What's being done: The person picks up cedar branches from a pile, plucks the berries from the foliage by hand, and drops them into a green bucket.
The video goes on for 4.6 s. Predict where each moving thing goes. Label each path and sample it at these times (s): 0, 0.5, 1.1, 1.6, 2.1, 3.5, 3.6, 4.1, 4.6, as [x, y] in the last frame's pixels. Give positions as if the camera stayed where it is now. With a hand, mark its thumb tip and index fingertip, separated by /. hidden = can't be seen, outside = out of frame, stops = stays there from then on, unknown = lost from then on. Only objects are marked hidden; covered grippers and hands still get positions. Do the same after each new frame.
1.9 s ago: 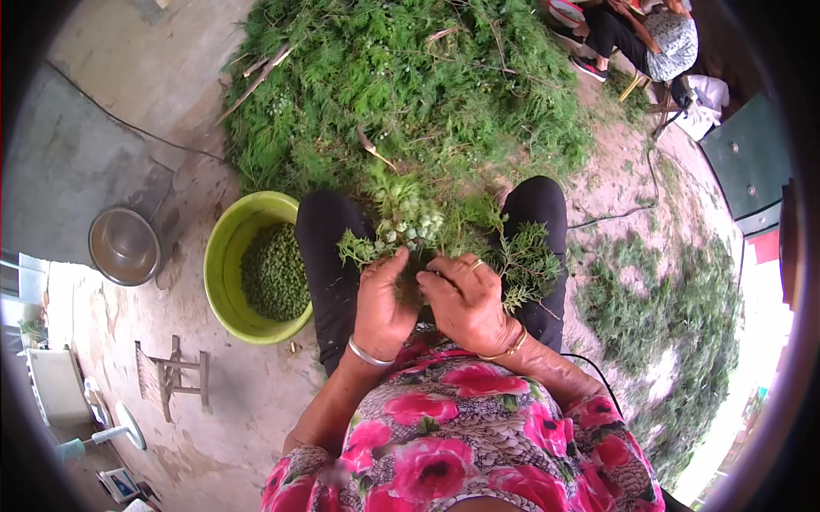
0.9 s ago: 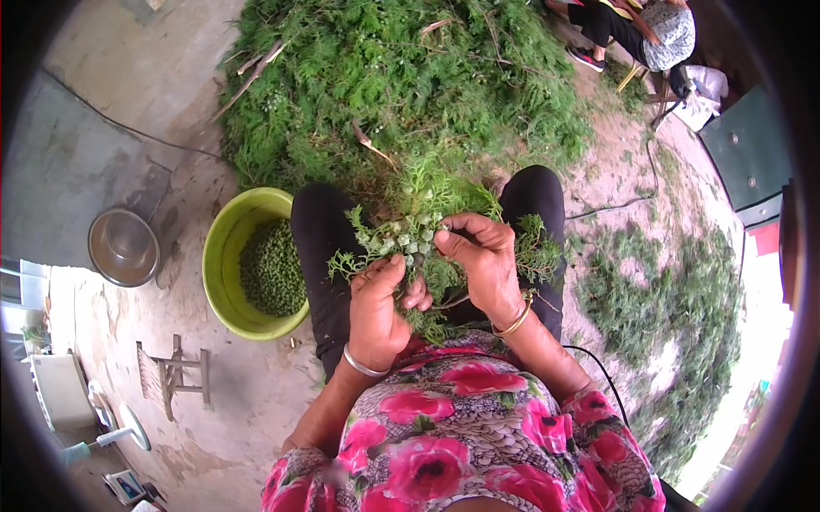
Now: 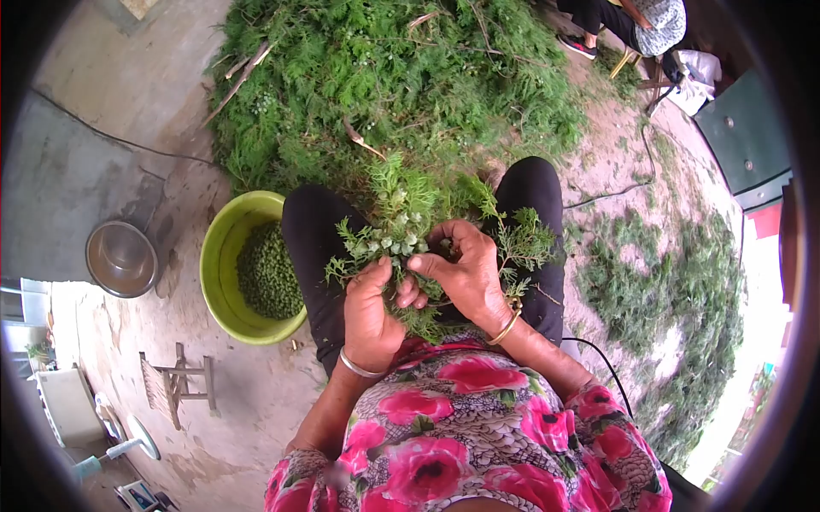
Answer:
cedar branch with berries: [401, 233] [405, 234] [397, 233] [401, 237] [396, 234] [390, 237] [392, 236] [387, 239] [384, 239]
left hand: [383, 257]/[402, 263] [396, 260]/[413, 270] [379, 259]/[405, 264] [379, 267]/[400, 277] [392, 263]/[403, 272] [388, 257]/[400, 263] [396, 258]/[406, 263] [409, 298]/[409, 266] [393, 264]/[411, 254]
right hand: [418, 259]/[434, 244] [440, 222]/[445, 240] [447, 242]/[439, 238] [477, 210]/[474, 214] [414, 246]/[426, 233] [441, 245]/[435, 246] [428, 248]/[425, 243] [405, 255]/[409, 249] [453, 232]/[435, 225]

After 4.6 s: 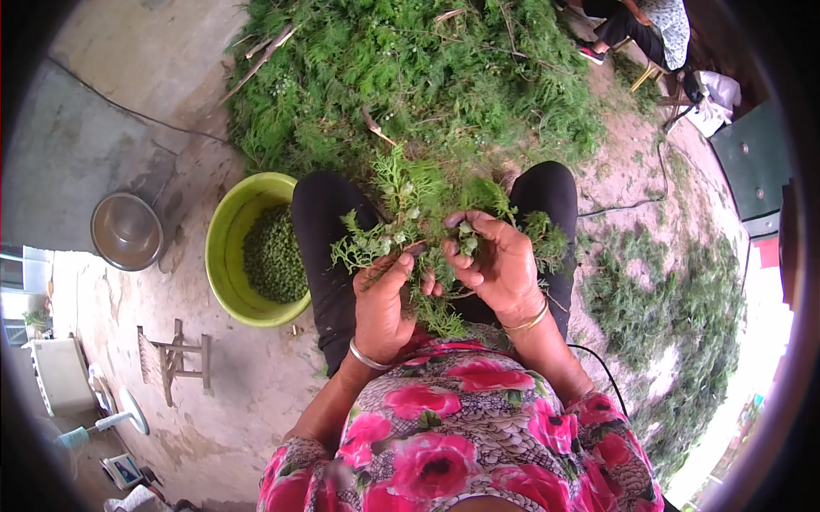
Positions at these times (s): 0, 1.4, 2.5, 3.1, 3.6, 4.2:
cedar branch with berries: [400, 230] [405, 235] [374, 242] [374, 241] [410, 225] [419, 232]
handful of green cedar berries: [466, 238] hidden [401, 184] hidden hidden hidden
left hand: [407, 256]/[426, 248] [428, 267]/[437, 267] [401, 259]/[406, 259] [377, 252]/[398, 263] [401, 251]/[420, 271] [409, 261]/[434, 276]
right hand: [471, 229]/[453, 220] [432, 227]/[440, 221] [397, 153]/[368, 153] [362, 125]/[340, 136] [431, 235]/[441, 235] [511, 190]/[504, 192]

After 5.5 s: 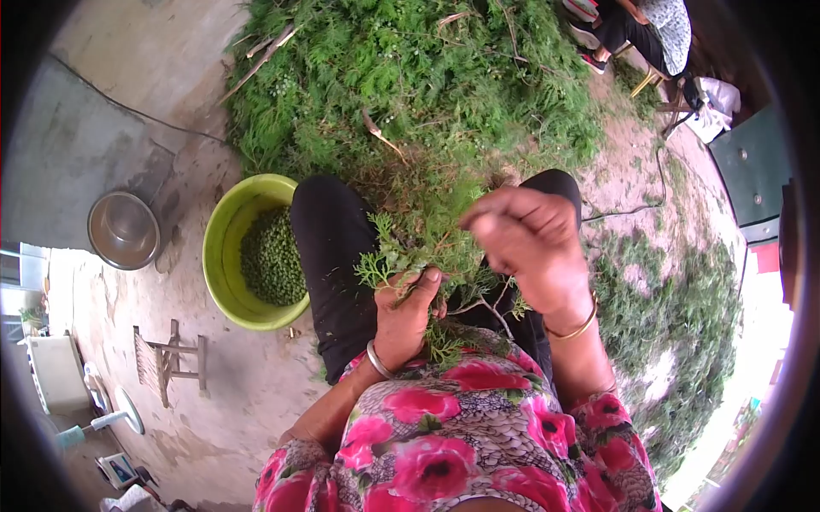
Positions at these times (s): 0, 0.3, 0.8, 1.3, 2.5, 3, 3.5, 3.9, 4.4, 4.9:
left hand: [433, 271]/[443, 278] [437, 274]/[444, 280] [433, 276]/[438, 282] [429, 279]/[436, 287] [443, 298]/[445, 291] [435, 291]/[440, 280] [420, 266]/[418, 264] [422, 270]/[413, 285] [423, 280]/[425, 274] [417, 280]/[413, 276]
right hand: [482, 216]/[476, 212] [456, 222]/[469, 212] [472, 238]/[481, 227] [515, 205]/[507, 205] [474, 241]/[459, 249] [433, 254]/[433, 243] [423, 256]/[432, 240] [417, 262]/[436, 246] [468, 223]/[464, 225] [459, 259]/[454, 251]

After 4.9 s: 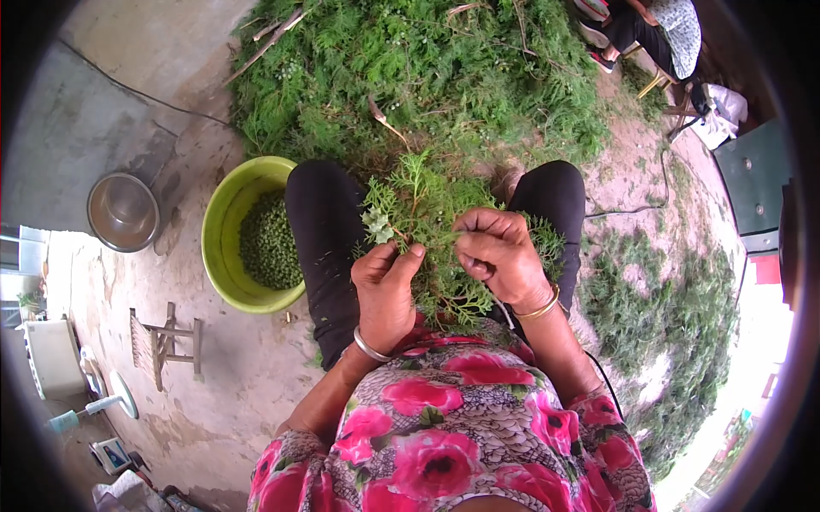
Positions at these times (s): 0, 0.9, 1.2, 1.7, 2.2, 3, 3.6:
cedar branch with berries: [418, 223] [413, 225] [423, 228] [422, 225] [420, 224] [433, 240] [403, 235]
handful of green cedar berries: hidden hidden hidden [470, 233] [453, 221] [298, 187] [186, 169]
left hand: [419, 262]/[416, 257] [418, 244]/[422, 240] [430, 258]/[436, 264] [436, 254]/[431, 270] [435, 259]/[423, 267] [430, 264]/[416, 274] [409, 264]/[392, 279]
right hand: [463, 241]/[458, 233] [448, 262]/[456, 264] [483, 232]/[476, 225] [447, 242]/[449, 235] [410, 235]/[436, 196] [500, 136]/[498, 152] [226, 110]/[262, 65]

